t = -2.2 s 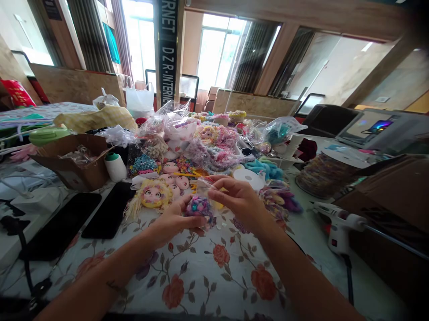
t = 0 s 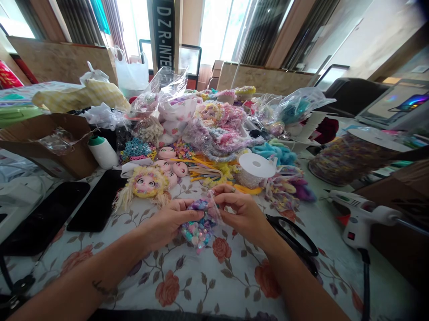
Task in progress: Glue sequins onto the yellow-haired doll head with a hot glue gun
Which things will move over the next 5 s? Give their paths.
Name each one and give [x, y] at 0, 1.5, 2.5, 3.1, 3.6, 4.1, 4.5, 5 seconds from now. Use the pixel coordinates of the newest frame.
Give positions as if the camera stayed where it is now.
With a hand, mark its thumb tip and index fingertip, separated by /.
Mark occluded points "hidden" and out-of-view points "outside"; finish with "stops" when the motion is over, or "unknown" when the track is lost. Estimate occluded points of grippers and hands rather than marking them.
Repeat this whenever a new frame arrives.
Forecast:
small clear bag of colorful sequins: [200, 224] [198, 223] hidden [191, 206] [203, 212] [205, 211] [205, 218] [204, 216]
left hand: [209, 213]/[214, 210] [199, 214]/[207, 199] unknown
right hand: [210, 208]/[207, 210] [204, 212]/[204, 217] [216, 203]/[215, 209] [222, 194]/[216, 191] [216, 198]/[220, 202] [224, 194]/[219, 208] [213, 204]/[212, 215] [210, 205]/[204, 209]

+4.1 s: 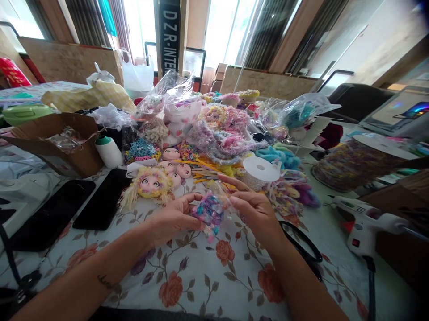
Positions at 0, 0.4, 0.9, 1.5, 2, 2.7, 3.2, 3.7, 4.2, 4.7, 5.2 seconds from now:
small clear bag of colorful sequins: [210, 212] [210, 219] [209, 218] [208, 218] [207, 217] [208, 216] [207, 203] [194, 190] [198, 191] [207, 207] [210, 213]
left hand: [210, 223]/[211, 201] [208, 216]/[211, 205] [208, 216]/[208, 212] [206, 216]/[208, 203] [207, 215]/[209, 199] [208, 216]/[208, 200] [200, 204]/[200, 191] [190, 192]/[186, 183] [192, 194]/[191, 184] [204, 209]/[203, 197] [208, 217]/[210, 205]
right hand: [229, 196]/[224, 210] [218, 206]/[217, 217] [215, 207]/[208, 210] [212, 209]/[205, 208] [214, 208]/[206, 210] [213, 202]/[211, 206] [231, 187]/[229, 190] [221, 214]/[220, 222] [227, 200]/[226, 206] [228, 198]/[222, 196] [218, 209]/[215, 209]

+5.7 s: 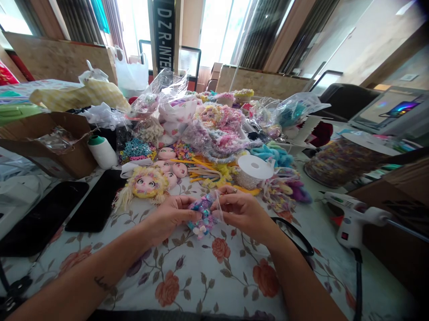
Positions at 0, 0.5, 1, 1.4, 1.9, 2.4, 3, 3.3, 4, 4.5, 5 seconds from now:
small clear bag of colorful sequins: [203, 215] [202, 217] [203, 219] [204, 214] [204, 210] [202, 202] [195, 194] [195, 195] [195, 197] [199, 200] [198, 202]
shiny teal sequin: hidden hidden hidden hidden hidden hidden hidden hidden [224, 202] [225, 182] hidden
left hand: [207, 215]/[205, 209] [206, 219]/[210, 205] [204, 222]/[210, 205] [206, 216]/[208, 202] [207, 214]/[207, 200] [199, 206]/[200, 193] [190, 197]/[192, 187] [190, 199]/[192, 188] [190, 201]/[193, 190] [194, 204]/[195, 193] [196, 206]/[196, 195]
right hand: [212, 212]/[211, 213] [211, 215]/[202, 210] [213, 215]/[206, 217] [213, 200]/[211, 206] [214, 194]/[211, 199] [227, 183]/[226, 184] [214, 209]/[211, 208] [217, 207]/[214, 206] [222, 186]/[218, 200] [223, 184]/[218, 180] [204, 180]/[198, 182]

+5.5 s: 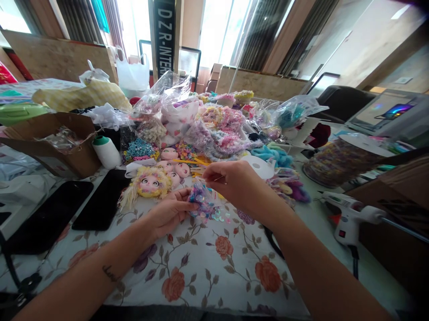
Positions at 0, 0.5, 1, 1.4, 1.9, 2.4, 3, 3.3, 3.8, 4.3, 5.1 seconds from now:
small clear bag of colorful sequins: [202, 201] [204, 201] [201, 198] [199, 193] [203, 200] [203, 199] [200, 196] [200, 196] [203, 200] stops
left hand: [203, 205]/[202, 193] [204, 207]/[201, 195] [202, 200]/[199, 190] [199, 197]/[197, 185] [205, 203]/[204, 192] [203, 203]/[202, 191] [199, 200]/[198, 189] [198, 200]/[199, 189] [202, 202]/[202, 192] [204, 205]/[202, 193] [204, 205]/[202, 193]
right hand: [212, 179]/[204, 184] [218, 180]/[213, 187] [221, 181]/[218, 182] [225, 192]/[223, 193] [214, 193]/[203, 186] [217, 189]/[214, 191] [230, 201]/[234, 210] [228, 211]/[240, 220] [229, 188]/[234, 199] [212, 183]/[209, 193] [215, 187]/[211, 201]

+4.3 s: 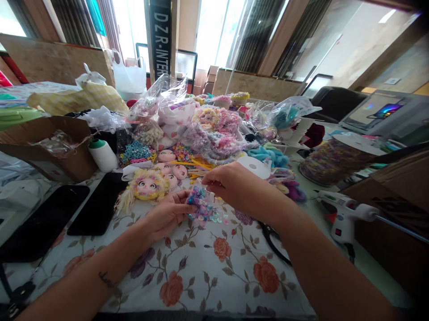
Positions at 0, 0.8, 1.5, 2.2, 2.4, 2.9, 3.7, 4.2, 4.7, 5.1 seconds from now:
small clear bag of colorful sequins: [202, 204] [201, 202] [201, 201] [200, 200] [200, 199] [202, 201] [200, 200] [186, 192] [188, 188] [193, 197]
left hand: [201, 207]/[199, 195] [201, 207]/[199, 195] [200, 207]/[200, 194] [200, 205]/[199, 192] [199, 205]/[201, 191] [199, 207]/[203, 191] [204, 210]/[206, 197] [199, 200]/[193, 194] [197, 195]/[196, 193] [201, 203]/[194, 176]
right hand: [209, 185]/[206, 195] [211, 188]/[208, 203] [213, 185]/[212, 181] [211, 188]/[211, 183] [211, 188]/[214, 181] [208, 192]/[207, 190] [207, 184]/[204, 184] [203, 190]/[194, 190] [191, 202]/[191, 193] [197, 202]/[195, 200]

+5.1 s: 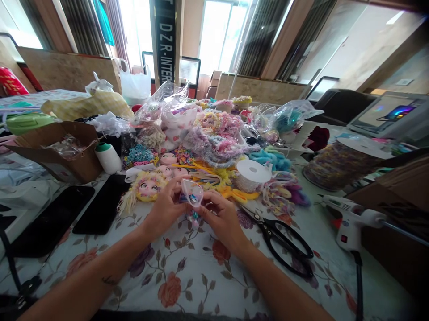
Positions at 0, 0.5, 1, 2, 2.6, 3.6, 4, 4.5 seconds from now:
small clear bag of colorful sequins: [192, 199] [195, 203] [195, 206] [226, 178] [219, 184] [192, 178] [202, 181] [199, 182]
left hand: [199, 205]/[193, 178] [190, 200]/[187, 185] [192, 198]/[198, 203] [207, 217]/[210, 218] [198, 200]/[193, 177] [198, 177]/[197, 177] [205, 190]/[211, 185] [214, 210]/[212, 217]
right hand: [195, 203]/[194, 202] [202, 202]/[198, 205] [200, 203]/[197, 208] [230, 181]/[228, 180] [225, 185]/[223, 186] [227, 208]/[224, 211] [221, 210]/[220, 213] [223, 211]/[218, 214]

